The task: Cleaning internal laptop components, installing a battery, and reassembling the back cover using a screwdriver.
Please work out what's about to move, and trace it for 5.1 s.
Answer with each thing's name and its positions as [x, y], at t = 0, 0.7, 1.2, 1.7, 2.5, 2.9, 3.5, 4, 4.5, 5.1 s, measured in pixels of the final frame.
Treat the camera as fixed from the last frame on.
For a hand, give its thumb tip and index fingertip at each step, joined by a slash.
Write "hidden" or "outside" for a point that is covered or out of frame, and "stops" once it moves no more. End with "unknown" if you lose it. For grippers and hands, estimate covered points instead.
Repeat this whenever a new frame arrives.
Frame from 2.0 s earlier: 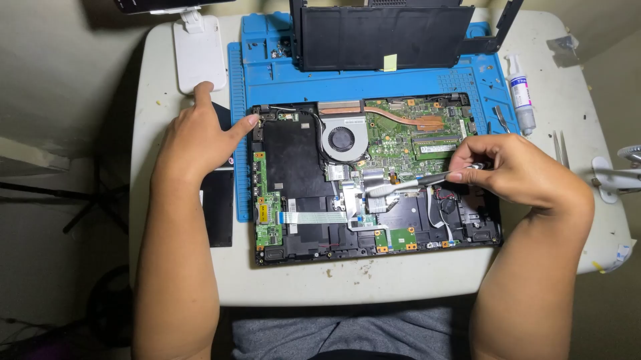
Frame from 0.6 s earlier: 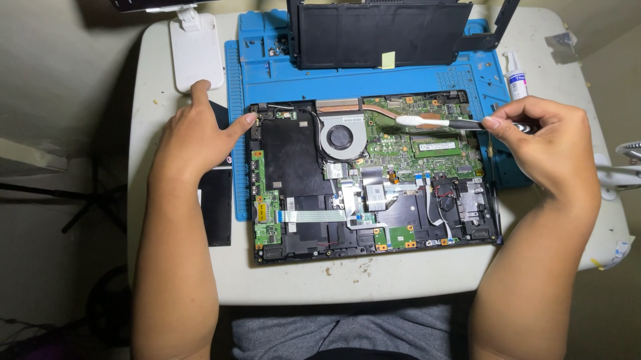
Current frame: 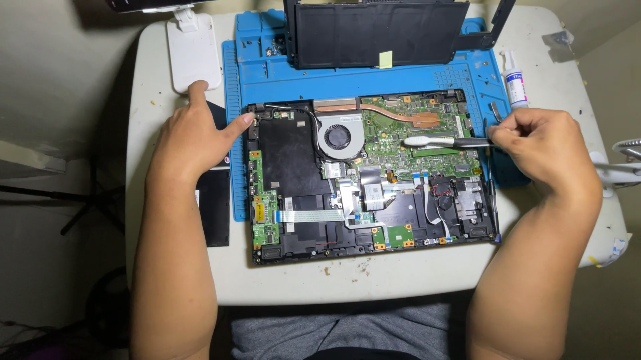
white and black toothbrush: [469, 143] [406, 143] [461, 82] [421, 81] [420, 88] stops
small black cover plate with round sticker: [219, 128] [214, 132] [226, 110] [266, 119] [344, 139] [352, 123] [255, 108] [209, 138] [217, 142] [214, 142]
left hand: [247, 115]/[205, 88] [227, 107]/[203, 89] [218, 79]/[216, 84] [256, 90]/[260, 89] [325, 125]/[329, 109] [330, 126]/[322, 128] [225, 67]/[232, 62] [193, 107]/[198, 107] [213, 109]/[196, 110] [211, 105]/[186, 106]
right hand: [500, 131]/[507, 146] [432, 131]/[438, 134] [497, 94]/[488, 85] [450, 86]/[449, 100] [369, 180]/[376, 84] [371, 152]/[373, 94] [399, 111]/[395, 96] [389, 130]/[381, 124] [384, 139]/[380, 135] [516, 47]/[485, 79]

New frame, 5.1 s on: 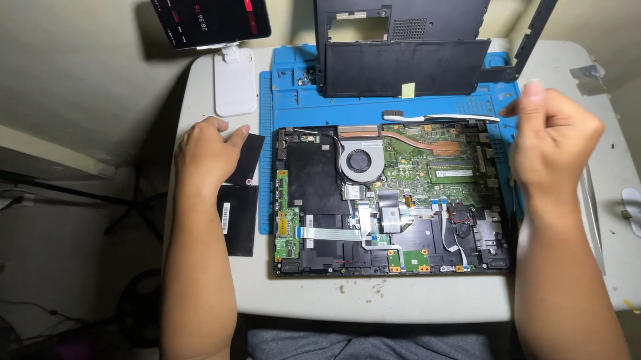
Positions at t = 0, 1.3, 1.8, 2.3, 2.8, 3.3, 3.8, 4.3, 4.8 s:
flat black laptop battery: [406, 68] [404, 67] [392, 83] [402, 86] [427, 100] [419, 148] [391, 227] [386, 237] [385, 237]
left hand: [245, 128]/[224, 127] [341, 83]/[307, 64] [328, 92]/[308, 72] [333, 84]/[320, 80] [331, 108]/[325, 125] [324, 143]/[335, 125] [285, 209]/[310, 191] [317, 237]/[320, 202] [327, 238]/[327, 210]
right hand: [533, 84]/[504, 112] [499, 86]/[504, 76] [460, 101]/[476, 76] [467, 89]/[475, 81] [513, 104]/[535, 77] [471, 184]/[497, 105] [464, 259]/[465, 187] [454, 277]/[447, 197] [456, 231]/[441, 200]

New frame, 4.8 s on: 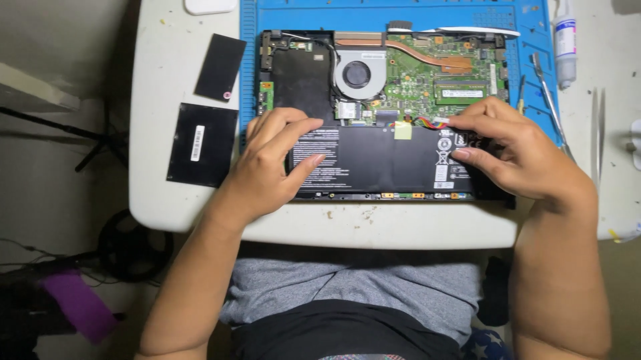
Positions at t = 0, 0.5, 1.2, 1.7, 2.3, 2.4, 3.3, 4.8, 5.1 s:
precision screwdriver with blue cap: [521, 103] [521, 103] [521, 103] [521, 103] [518, 156] [536, 154] [549, 5] [524, 33] [531, 31]
left hand: [320, 157]/[320, 124] [330, 167]/[319, 132] [335, 165]/[332, 141] [352, 182]/[355, 169] [354, 181]/[354, 176] [362, 177]/[359, 173] [420, 77]/[424, 79] [412, 67]/[426, 75] [422, 52]/[415, 60]
right hand: [458, 156]/[445, 122] [450, 171]/[441, 125] [495, 138]/[500, 119] [560, 144]/[562, 127] [518, 192]/[523, 197] [543, 181]/[550, 178] [535, 17]/outside [494, 57]/[633, 5] [504, 53]/outside

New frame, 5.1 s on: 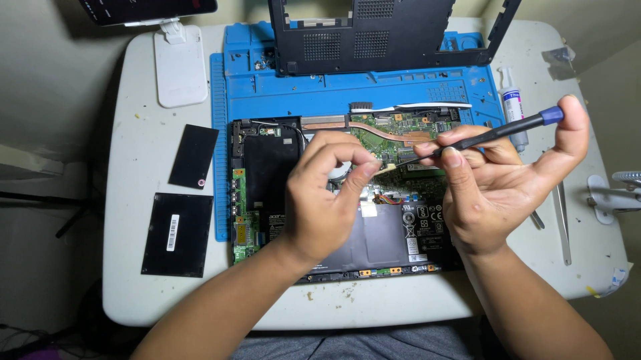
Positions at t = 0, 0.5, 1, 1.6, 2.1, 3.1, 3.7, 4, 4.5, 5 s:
precision screwdriver with blue cap: [466, 144] [506, 174] [504, 181] [507, 183] [506, 180] [525, 160] [511, 170] [518, 171] [525, 173] [525, 172]
left hand: [374, 159]/[368, 164] [340, 132]/[349, 136] [354, 143]/[359, 152] [350, 143]/[359, 150] [347, 141]/[361, 148] [412, 256]/[412, 239] [415, 274]/[428, 241] [417, 258]/[427, 240] stops
right hand: [452, 146]/[562, 109] [482, 160]/[611, 142] [500, 168]/[630, 161] [524, 171]/outside [536, 176]/[640, 202] [529, 154]/[598, 113] [506, 184]/[585, 128] [524, 179]/[602, 127] [533, 173]/[615, 130] [555, 164]/[615, 123]

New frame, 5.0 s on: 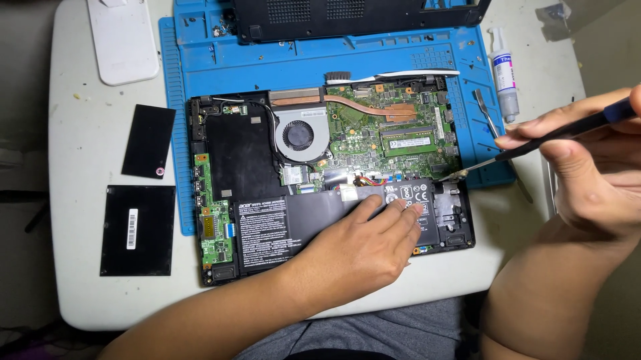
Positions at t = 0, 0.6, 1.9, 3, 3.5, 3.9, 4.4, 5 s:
precision screwdriver with blue cap: [525, 148] [524, 147] [521, 147] [509, 117] [482, 125] [479, 124] [471, 122] [465, 124]
left hand: [402, 240]/[414, 224] [401, 240]/[412, 224] [402, 238]/[413, 225] [409, 218]/[407, 201] [392, 189]/[385, 179] [397, 190]/[385, 184] [394, 189]/[384, 180] [381, 177]/[376, 183]
right hand: [554, 136]/[631, 86] [557, 133]/[632, 83] [525, 142]/[621, 91] [487, 116]/[627, 33] [474, 128]/[608, 56] [474, 128]/[601, 53] [467, 127]/[581, 48] [453, 132]/[566, 56]

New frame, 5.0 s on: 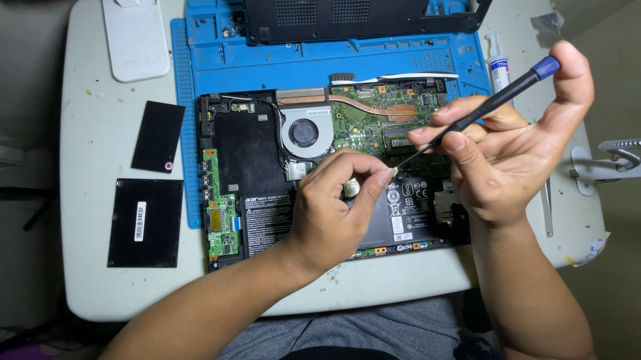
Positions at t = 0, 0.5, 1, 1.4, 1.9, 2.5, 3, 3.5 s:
precision screwdriver with blue cap: [465, 123] [497, 126] [501, 130] [499, 126] [498, 121] [464, 116] [198, 158] [213, 153]
left hand: [385, 171]/[380, 178] [352, 139]/[361, 149] [353, 138]/[364, 153] [354, 137]/[366, 150] [352, 137]/[367, 154] [446, 354]/[417, 339] [429, 332]/[432, 324] [425, 335]/[430, 332]
right hand: [454, 130]/[558, 60] [475, 121]/[591, 72] [487, 115]/[603, 78] [501, 112]/[616, 82] [527, 107]/[633, 88] [513, 99]/[503, 79] [216, 174]/[189, 89] [229, 157]/[198, 85]

